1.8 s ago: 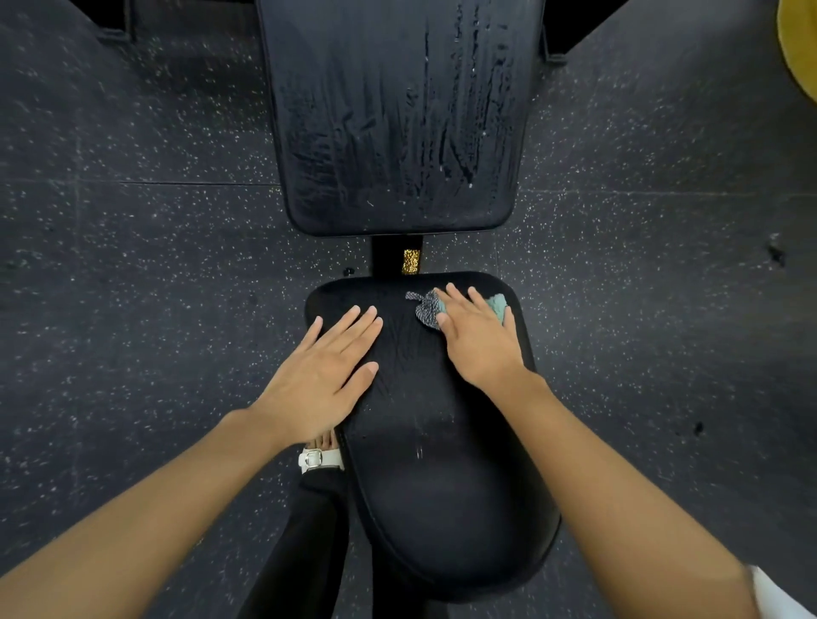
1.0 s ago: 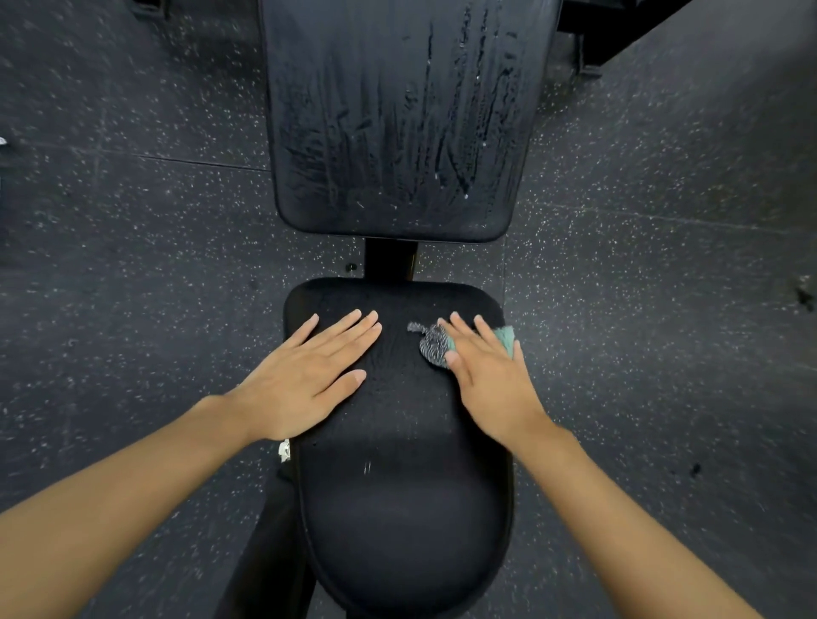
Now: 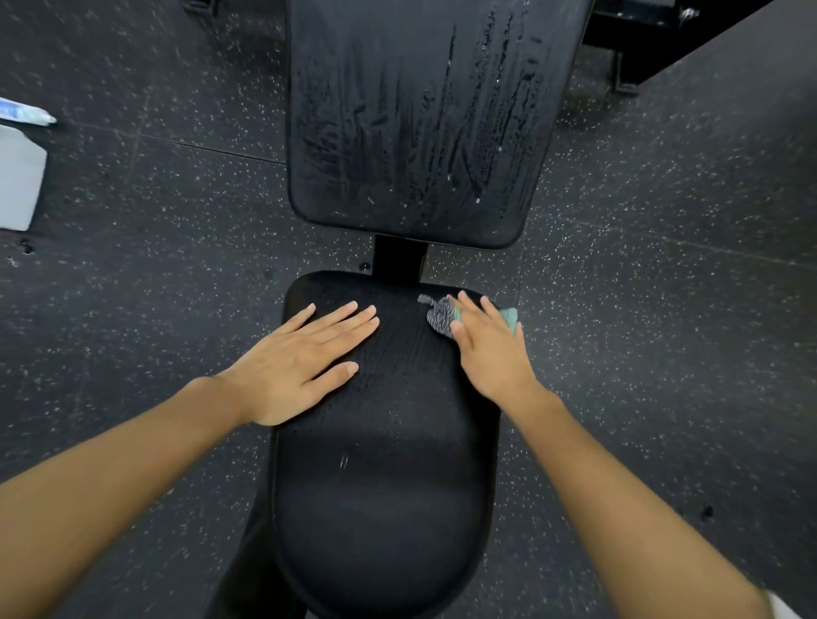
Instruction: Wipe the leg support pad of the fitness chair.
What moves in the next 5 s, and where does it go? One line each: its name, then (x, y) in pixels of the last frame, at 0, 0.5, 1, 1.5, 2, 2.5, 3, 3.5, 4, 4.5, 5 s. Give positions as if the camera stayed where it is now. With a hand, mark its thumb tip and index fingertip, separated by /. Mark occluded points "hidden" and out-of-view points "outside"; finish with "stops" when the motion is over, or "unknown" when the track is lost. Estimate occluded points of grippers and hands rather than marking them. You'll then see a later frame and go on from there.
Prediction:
teal and gray cleaning cloth: (465, 318) (458, 347) (437, 314) (391, 439) (356, 418) (349, 518) (344, 424) (352, 521) (405, 455) (445, 531) (341, 549)
left hand: (353, 363)/(377, 313) (352, 362)/(376, 313) (352, 362)/(376, 313) (346, 365)/(376, 315) (329, 368)/(372, 328) (332, 370)/(373, 328) (327, 367)/(372, 326) (333, 392)/(377, 335) (333, 404)/(378, 345) stops
right hand: (457, 319)/(452, 293) (445, 352)/(432, 318) (423, 314)/(415, 290) (365, 467)/(351, 410) (332, 428)/(331, 386) (305, 560)/(318, 480) (312, 444)/(326, 407) (322, 566)/(329, 491) (368, 464)/(377, 415) (418, 558)/(422, 474) (303, 605)/(315, 513)

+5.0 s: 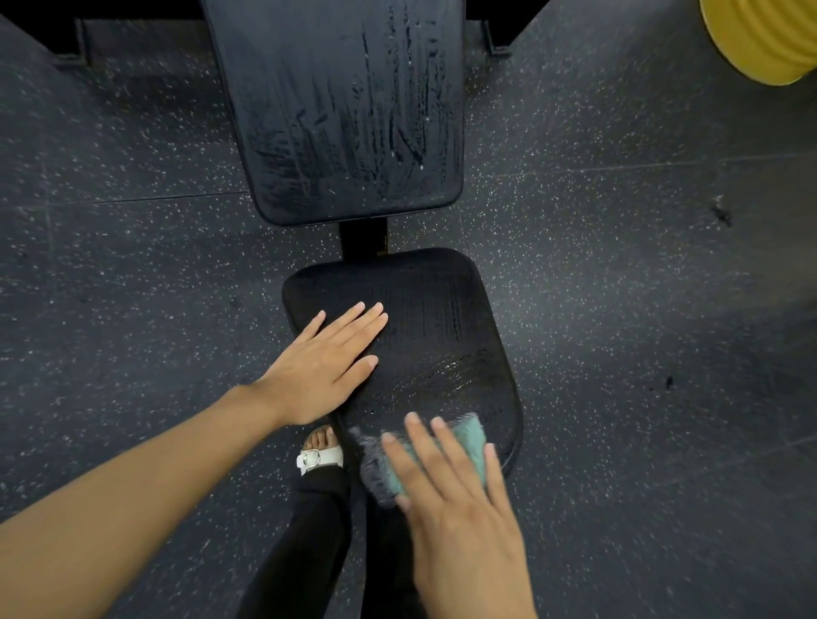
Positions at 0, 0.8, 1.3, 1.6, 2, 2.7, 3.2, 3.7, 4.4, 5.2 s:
teal and gray cleaning cloth: (419, 459) (413, 362) (404, 371) (391, 322) (385, 311) (443, 351) (474, 376) (490, 306) (469, 254) (486, 273)
left hand: (371, 357)/(385, 307) (360, 346)/(374, 302) (357, 345)/(366, 296) (338, 342)/(347, 293) (336, 338)/(341, 291) (373, 347)/(370, 294) (429, 325)/(407, 281) (457, 294)/(428, 260) (469, 282)/(447, 251) (466, 282)/(449, 252)
right hand: (407, 505)/(386, 445) (406, 368)/(386, 338) (386, 389)/(368, 363) (378, 326)/(364, 294) (370, 322)/(354, 293) (432, 356)/(411, 317) (468, 403)/(441, 377) (481, 308)/(461, 288) (473, 257)/(468, 246) (484, 282)/(491, 254)

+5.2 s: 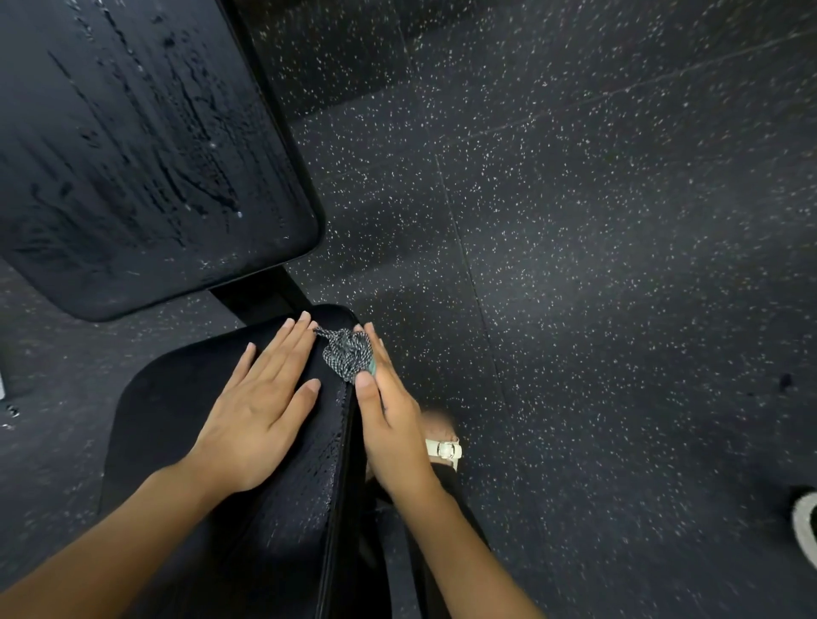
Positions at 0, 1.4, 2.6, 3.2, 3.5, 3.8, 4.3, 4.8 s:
teal and gray cleaning cloth: (356, 355) (356, 327) (345, 397) (309, 591) (342, 427) (321, 494) outside (304, 606)
left hand: (313, 381)/(315, 322) (307, 384)/(322, 324) (302, 434)/(325, 358) (302, 431)/(329, 354) (301, 441)/(328, 357) (293, 467)/(321, 377) (292, 492)/(319, 398) (293, 489)/(321, 397)
right hand: (357, 367)/(362, 324) (361, 339)/(364, 306) (354, 416)/(361, 369) (317, 604)/(320, 544) (350, 445)/(354, 397) (331, 503)/(330, 464) outside/(304, 553) outside/(308, 543)

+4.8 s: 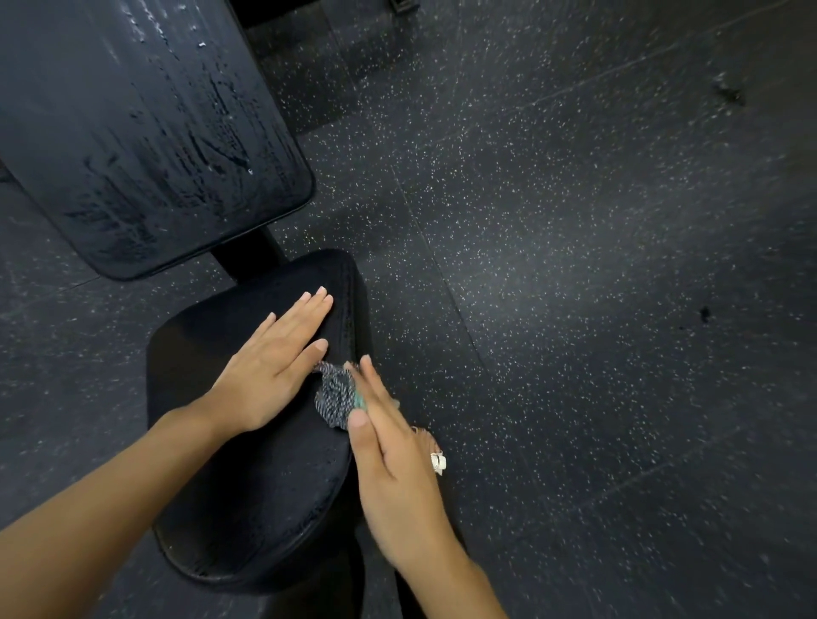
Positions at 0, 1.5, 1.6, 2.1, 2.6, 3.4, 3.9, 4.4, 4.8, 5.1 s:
teal and gray cleaning cloth: (345, 397) (290, 516) (317, 478) (292, 534) (272, 551) (247, 553) (355, 478) (200, 582) (321, 507) (319, 525)
left hand: (321, 342)/(331, 293) (308, 377)/(342, 319) (313, 377)/(341, 320) (312, 373)/(342, 319) (312, 373)/(342, 319) (278, 414)/(334, 361) (271, 419)/(325, 366) stops
right hand: (350, 405)/(341, 355) (271, 541)/(310, 461) (307, 489)/(342, 427) (251, 566)/(289, 477) (250, 567)/(290, 486) (214, 571)/(290, 535) (353, 495)/(400, 458) (168, 599)/(242, 572) (306, 534)/(370, 493) (290, 552)/(362, 526)

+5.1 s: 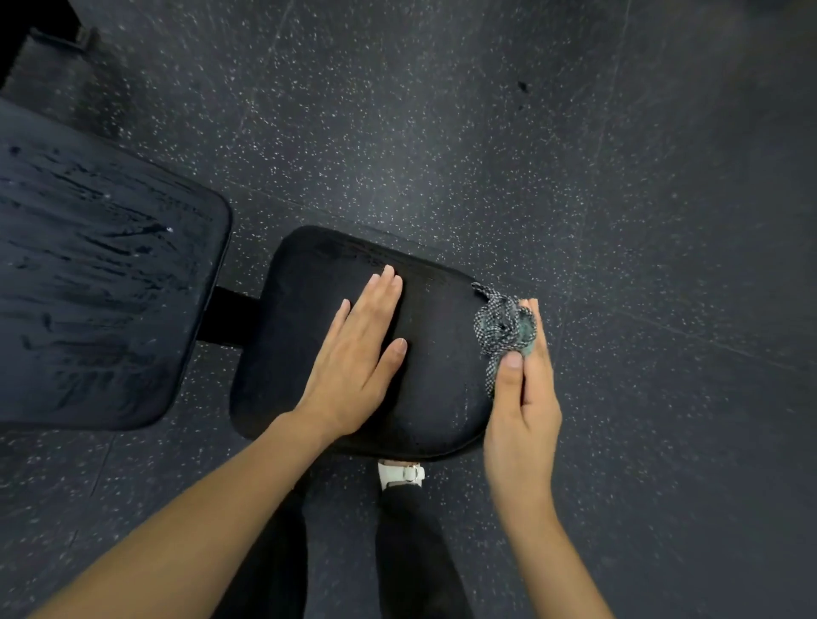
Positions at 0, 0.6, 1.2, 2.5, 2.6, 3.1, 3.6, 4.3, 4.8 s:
teal and gray cleaning cloth: (507, 332) (479, 414) (510, 375) (461, 435) (466, 434) (468, 431) (406, 454) (358, 451) (352, 447)
left hand: (402, 336)/(396, 278) (394, 340)/(394, 281) (392, 338)/(394, 280) (378, 351)/(402, 295) (375, 356)/(403, 300) (361, 365)/(404, 317) (356, 362)/(399, 323) stops
right hand: (512, 355)/(527, 308) (474, 436)/(539, 403) (504, 404)/(547, 366) (442, 459)/(491, 428) (451, 451)/(505, 424) (455, 453)/(506, 431) (392, 457)/(441, 455) (339, 453)/(380, 465) (342, 449)/(380, 456)

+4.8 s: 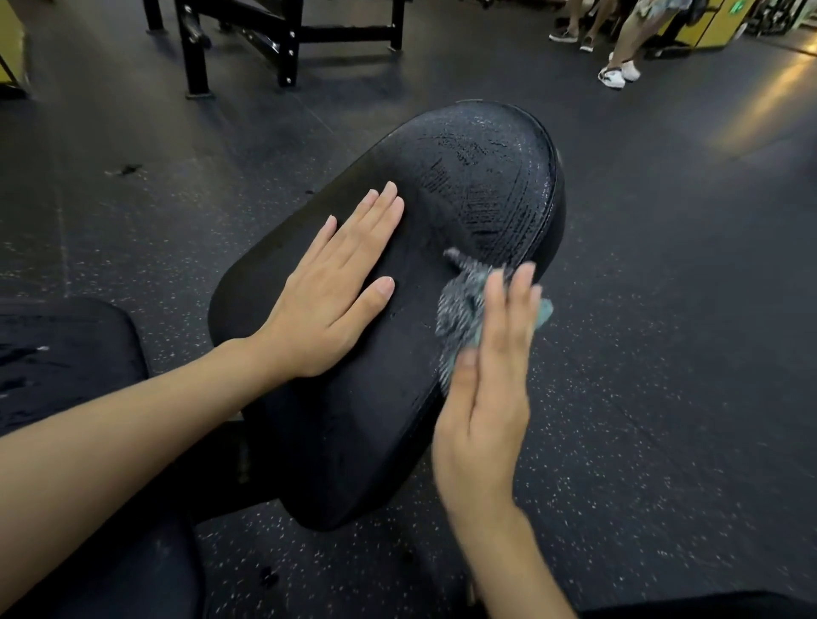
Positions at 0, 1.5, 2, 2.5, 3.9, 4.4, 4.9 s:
teal and gray cleaning cloth: (480, 314) hidden (469, 330) hidden hidden hidden (462, 342)

